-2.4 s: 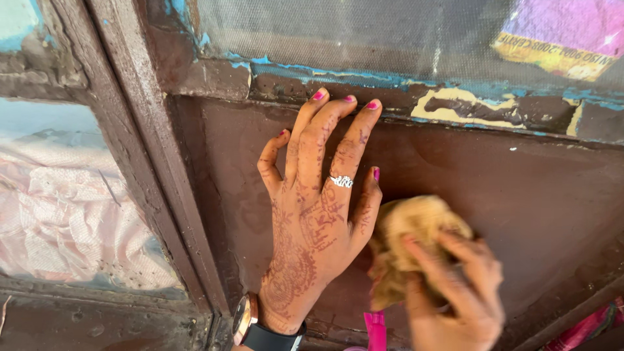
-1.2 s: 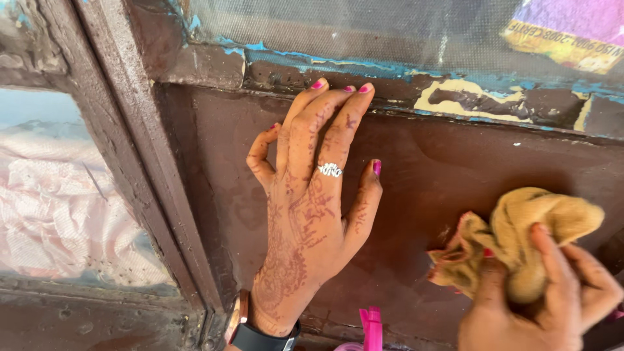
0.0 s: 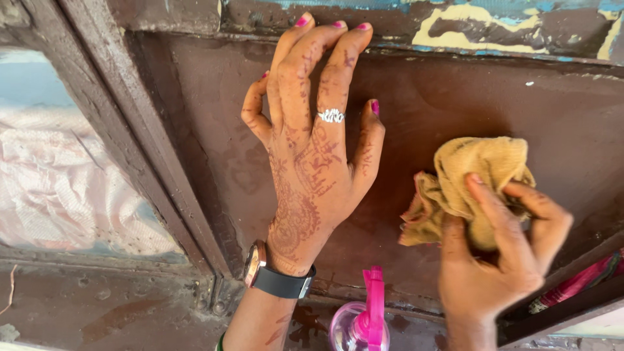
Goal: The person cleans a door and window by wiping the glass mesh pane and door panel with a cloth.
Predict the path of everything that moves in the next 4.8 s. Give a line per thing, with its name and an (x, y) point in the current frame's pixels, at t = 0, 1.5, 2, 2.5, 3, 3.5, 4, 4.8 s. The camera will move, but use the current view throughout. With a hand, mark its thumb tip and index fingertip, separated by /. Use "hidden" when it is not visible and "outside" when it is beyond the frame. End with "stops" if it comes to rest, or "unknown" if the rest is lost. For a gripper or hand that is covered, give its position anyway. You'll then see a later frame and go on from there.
mustard yellow cloth: (468, 190) (526, 197) (566, 203) (570, 205) (515, 212) (542, 203) (530, 162) outside
left hand: (368, 106)/(362, 32) (364, 67)/(372, 33) (379, 24)/(360, 53) (379, 20)/(356, 51) (384, 17)/(356, 42) (384, 16)/(347, 58) (376, 15)/(346, 47) (369, 2)/(343, 27)
right hand: (457, 223)/(476, 190) (501, 226)/(529, 194) (539, 230)/(587, 204) (547, 225)/(597, 201) (499, 234)/(524, 212) (513, 223)/(561, 198) (516, 185)/(550, 147) outside

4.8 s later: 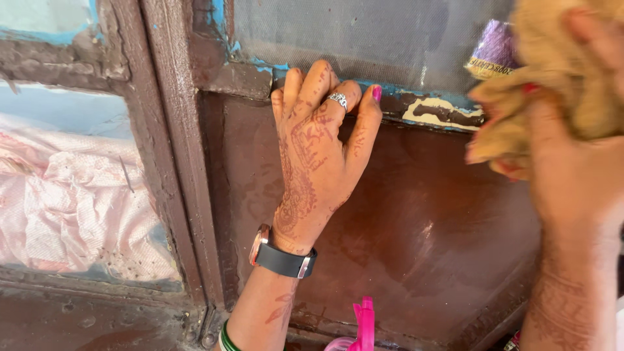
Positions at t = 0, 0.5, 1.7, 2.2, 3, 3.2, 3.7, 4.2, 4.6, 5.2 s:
mustard yellow cloth: (546, 83) (508, 43) outside outside outside outside outside outside outside outside
left hand: (376, 94)/(359, 106) (372, 101)/(358, 111) outside outside outside outside outside outside outside outside
right hand: (540, 99)/(540, 62) (496, 73)/outside (522, 32)/outside outside outside outside outside outside outside outside

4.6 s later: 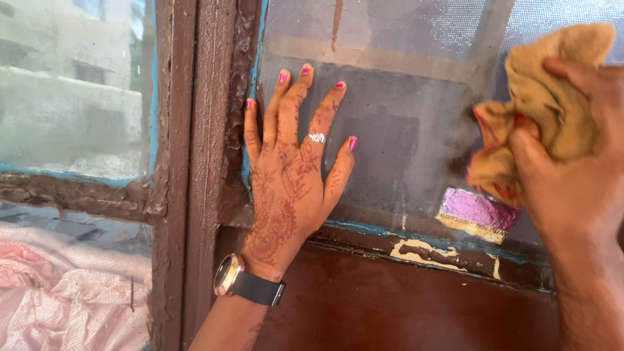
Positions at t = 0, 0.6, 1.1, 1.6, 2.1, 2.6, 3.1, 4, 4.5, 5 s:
mustard yellow cloth: (541, 109) (468, 109) (474, 103) (509, 81) (551, 79) (466, 109) (442, 105) (473, 54) (497, 73) (484, 111)
left hand: (350, 137)/(341, 81) (343, 105)/(343, 49) (343, 105)/(338, 41) (343, 107)/(338, 44) (339, 109)/(333, 46) (340, 111)/(335, 49) (340, 111)/(335, 52) (337, 118)/(334, 62) (335, 120)/(331, 63) (331, 130)/(329, 72)
right hand: (522, 128)/(545, 77) (473, 135)/(476, 85) (458, 128)/(472, 65) (493, 101)/(516, 45) (531, 104)/(555, 28) (432, 136)/(448, 72) (431, 129)/(424, 69) (465, 69)/(465, 1) (488, 83)/(485, 30) (466, 139)/(472, 79)

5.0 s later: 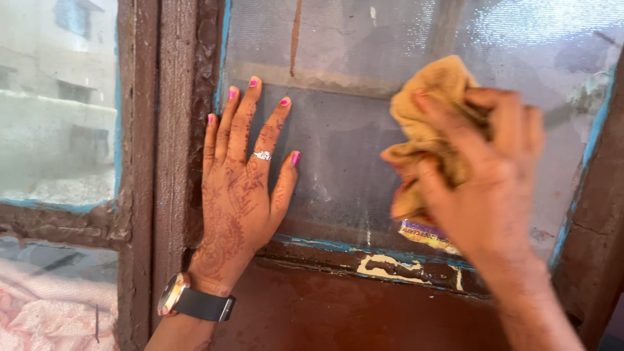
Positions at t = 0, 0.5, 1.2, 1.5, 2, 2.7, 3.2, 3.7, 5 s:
mustard yellow cloth: (434, 137) (471, 138) (428, 171) (484, 177) (442, 195) (487, 164) (499, 173) (486, 194) (476, 209)
left hand: (293, 155)/(287, 101) (292, 154)/(287, 101) (294, 158)/(288, 106) (295, 159)/(288, 107) (296, 160)/(290, 109) (295, 160)/(288, 108) (293, 162)/(287, 108) (292, 161)/(286, 107) (293, 168)/(291, 117)
right hand: (421, 162)/(421, 108) (456, 166)/(465, 103) (375, 210)/(437, 117) (429, 208)/(491, 127) (405, 226)/(437, 147) (467, 188)/(489, 118) (490, 193)/(499, 137) (474, 219)/(480, 162) (472, 241)/(485, 184)

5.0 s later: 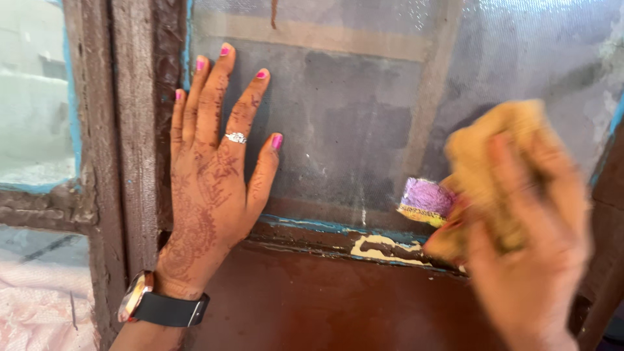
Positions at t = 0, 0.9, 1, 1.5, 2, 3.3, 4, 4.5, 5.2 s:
mustard yellow cloth: (492, 180) (438, 276) (429, 283) (405, 301) (418, 334) (375, 350) outside outside outside
left hand: (272, 139)/(265, 76) (253, 237)/(263, 180) (252, 238)/(261, 184) (243, 233)/(256, 190) (239, 237)/(241, 217) (252, 266)/(242, 230) stops
right hand: (485, 217)/(504, 150) (435, 303)/(442, 255) (429, 314)/(431, 266) (402, 324)/(405, 280) outside/(406, 307) outside/(376, 332) outside/(438, 338) outside/(417, 339) outside/(385, 350)

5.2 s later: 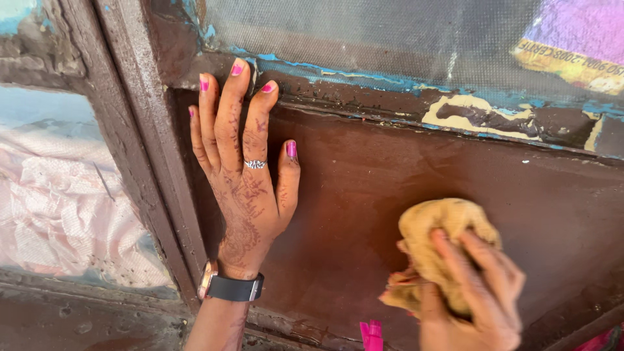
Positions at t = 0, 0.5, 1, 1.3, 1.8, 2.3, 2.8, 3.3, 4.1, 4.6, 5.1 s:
mustard yellow cloth: (444, 255) (457, 253) (516, 256) (483, 251) (444, 262) (463, 242) (423, 235) (508, 276) (515, 264) (485, 218) (511, 85)
left hand: (289, 139)/(270, 86) (286, 142)/(267, 87) (295, 132)/(274, 78) (291, 127)/(263, 80) (307, 201)/(294, 155) (318, 194)/(314, 158) (319, 196)/(320, 162) (321, 201)/(317, 168) (313, 218)/(304, 188) (294, 199)/(282, 167) (282, 30)/outside
right hand: (434, 281)/(447, 240) (439, 277)/(457, 239) (482, 273)/(515, 236) (459, 266)/(484, 237) (429, 276)/(447, 245) (435, 248)/(481, 225) (399, 260)/(436, 226) (483, 290)/(530, 277) (491, 273)/(542, 255) (464, 225)/(515, 203) (507, 127)/(541, 25)

